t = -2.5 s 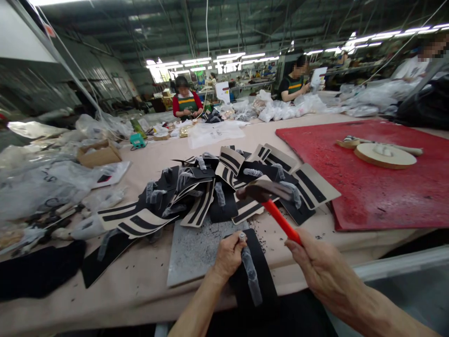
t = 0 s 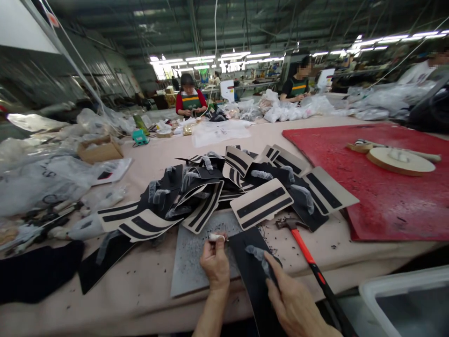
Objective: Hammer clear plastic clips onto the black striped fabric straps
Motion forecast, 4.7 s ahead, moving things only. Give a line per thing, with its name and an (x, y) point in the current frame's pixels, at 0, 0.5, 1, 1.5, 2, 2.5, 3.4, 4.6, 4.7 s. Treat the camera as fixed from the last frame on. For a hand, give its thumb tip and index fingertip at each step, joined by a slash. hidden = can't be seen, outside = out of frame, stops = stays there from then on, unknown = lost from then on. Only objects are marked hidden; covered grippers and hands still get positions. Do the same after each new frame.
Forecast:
red and black claw hammer: (312, 263) (312, 263) (312, 263) (313, 263) (321, 259) (316, 246) (308, 250) (312, 264) (312, 264)
small metal punch tool: (217, 239) (241, 237) (243, 236) (246, 239) (248, 239) (248, 239) (248, 240) (243, 236) (245, 237)
black fabric panel with plastic-wrapped handle: (261, 271) (260, 273) (259, 272) (260, 278) (259, 280) (260, 279) stops
left hand: (220, 236)/(220, 236) (246, 237)/(247, 237) (247, 238)/(248, 238) (249, 244)/(253, 241) (250, 244)/(254, 245) (249, 245)/(255, 245) (250, 245)/(254, 243) (249, 238)/(249, 238) (249, 239)/(249, 237)
right hand: (274, 280)/(264, 252) (258, 294)/(264, 265) (258, 294)/(260, 264) (306, 260)/(308, 254) (311, 255)/(308, 263) (304, 243)/(293, 230) (299, 245)/(296, 238) (255, 277)/(255, 259) (255, 277)/(255, 259)

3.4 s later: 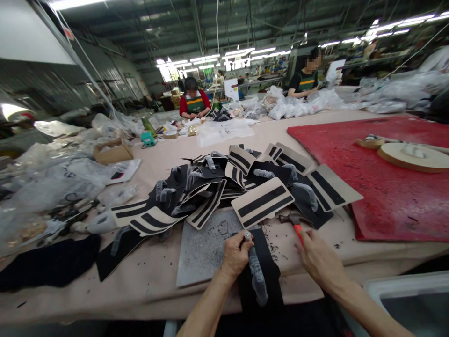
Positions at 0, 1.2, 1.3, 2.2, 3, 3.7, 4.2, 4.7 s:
red and black claw hammer: (307, 248) (311, 261) (311, 261) (311, 261) (316, 246) (312, 254) (310, 260) (310, 260)
small metal punch tool: (248, 237) (244, 234) (245, 234) (249, 236) (252, 238) (252, 238) (232, 230) (236, 232)
left hand: (250, 242)/(254, 241) (248, 235)/(249, 235) (249, 236)/(249, 235) (252, 241)/(257, 241) (252, 243)/(257, 244) (253, 244)/(258, 242) (235, 229)/(236, 229) (241, 232)/(243, 236)
right hand: (299, 243)/(296, 237) (254, 273)/(255, 255) (254, 273)/(255, 255) (304, 260)/(306, 252) (306, 248)/(312, 257) (306, 245)/(307, 255) (271, 260)/(267, 248) (221, 256)/(220, 250)

